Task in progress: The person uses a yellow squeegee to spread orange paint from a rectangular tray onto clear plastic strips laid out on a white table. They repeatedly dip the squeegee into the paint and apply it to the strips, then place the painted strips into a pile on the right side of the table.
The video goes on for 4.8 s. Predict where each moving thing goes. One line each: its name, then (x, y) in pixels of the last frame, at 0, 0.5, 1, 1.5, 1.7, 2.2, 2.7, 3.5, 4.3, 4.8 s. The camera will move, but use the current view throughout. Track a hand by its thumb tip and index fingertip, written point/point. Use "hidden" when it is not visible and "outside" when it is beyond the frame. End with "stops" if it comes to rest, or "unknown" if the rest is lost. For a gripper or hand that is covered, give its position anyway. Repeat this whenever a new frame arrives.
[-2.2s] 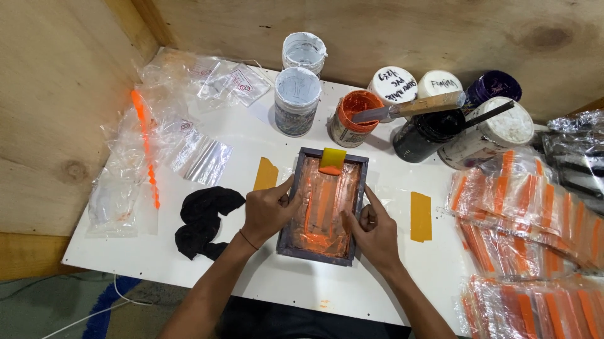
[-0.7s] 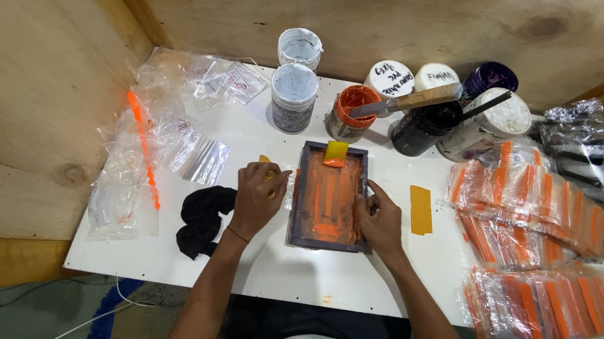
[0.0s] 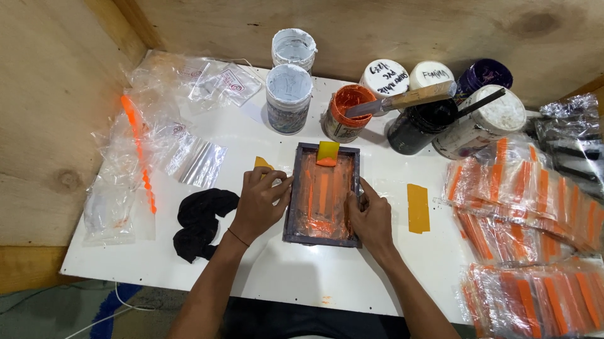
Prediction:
small yellow squeegee: (327, 153) (327, 153) (327, 153) (327, 153) (327, 153) (327, 153) (327, 153) (325, 154) (324, 166) (323, 177)
left hand: (287, 189)/(294, 179) (288, 189)/(294, 180) (288, 189)/(294, 180) (280, 183)/(284, 174) (281, 186)/(285, 178) (280, 185)/(284, 176) (281, 182)/(287, 173) (326, 242)/(324, 237) stops
right hand: (350, 194)/(357, 179) (351, 193)/(359, 180) (347, 195)/(360, 183) (392, 192)/(390, 184) (393, 195)/(395, 186) (393, 194)/(397, 185) (378, 184)/(378, 175) (327, 159)/(330, 158) (330, 177)/(323, 166) (332, 184)/(324, 178)

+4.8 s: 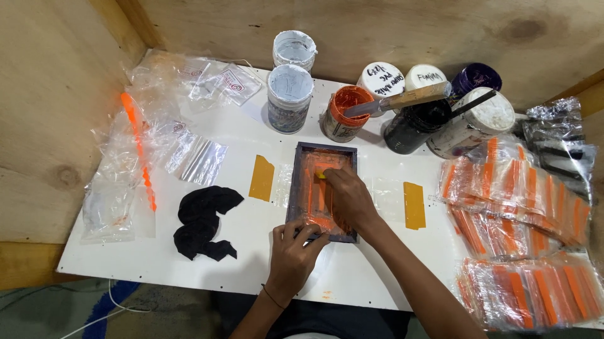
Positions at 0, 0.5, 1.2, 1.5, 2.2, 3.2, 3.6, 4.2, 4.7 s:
small yellow squeegee: (322, 175) (321, 191) (320, 214) (320, 218) (327, 155) (331, 152) stops
left hand: (326, 237)/(326, 235) (325, 238)/(327, 235) (323, 236)/(326, 235) (324, 237)/(326, 235) (323, 235)/(325, 236) (281, 192)/(287, 177) stops
right hand: (330, 183)/(322, 177) (325, 207)/(322, 192) (324, 226)/(320, 212) (324, 222)/(320, 215) (335, 153)/(325, 148) (345, 183)/(355, 168) stops

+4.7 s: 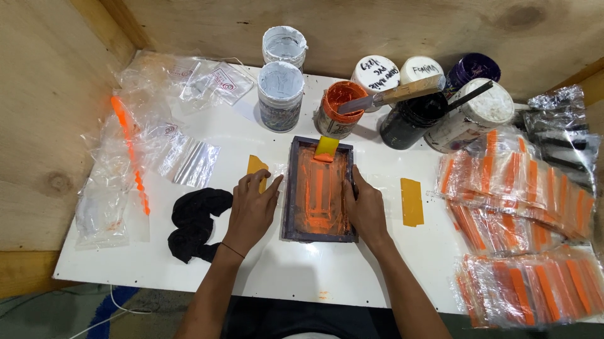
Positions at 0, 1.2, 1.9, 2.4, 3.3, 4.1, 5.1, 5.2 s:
dark rectangular screen-printing frame with orange paint: (319, 189) (365, 189) (372, 195) (358, 195) stops
small yellow squeegee: (327, 149) (373, 148) (380, 154) (362, 153) (362, 153) (362, 153) (358, 154) (356, 153)
left hand: (276, 193)/(282, 177) (275, 194)/(281, 178) (274, 195)/(281, 179) (287, 200)/(299, 187) (299, 205)/(304, 189) (295, 201)/(300, 188) (356, 246)/(366, 244) (353, 248)/(366, 242)
right hand: (346, 183)/(354, 169) (390, 187)/(396, 170) (402, 189)/(407, 173) (384, 184)/(389, 169) (384, 184)/(389, 169) (382, 183)/(388, 170) (369, 155)/(364, 138) (369, 156)/(358, 138)

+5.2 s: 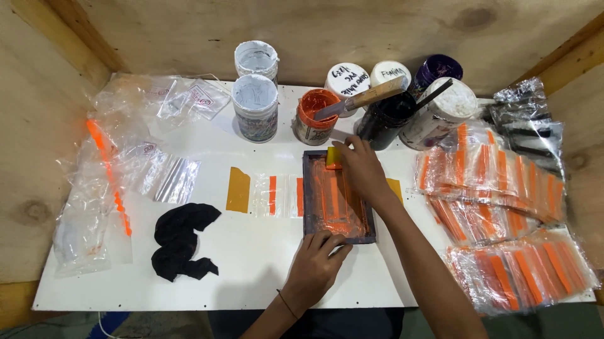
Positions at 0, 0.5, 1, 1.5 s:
small yellow squeegee: (334, 157) (334, 161) (333, 168) (333, 180)
right hand: (347, 159)/(335, 143) (342, 156)/(334, 153) (344, 175)/(336, 164) (343, 194)/(335, 179)

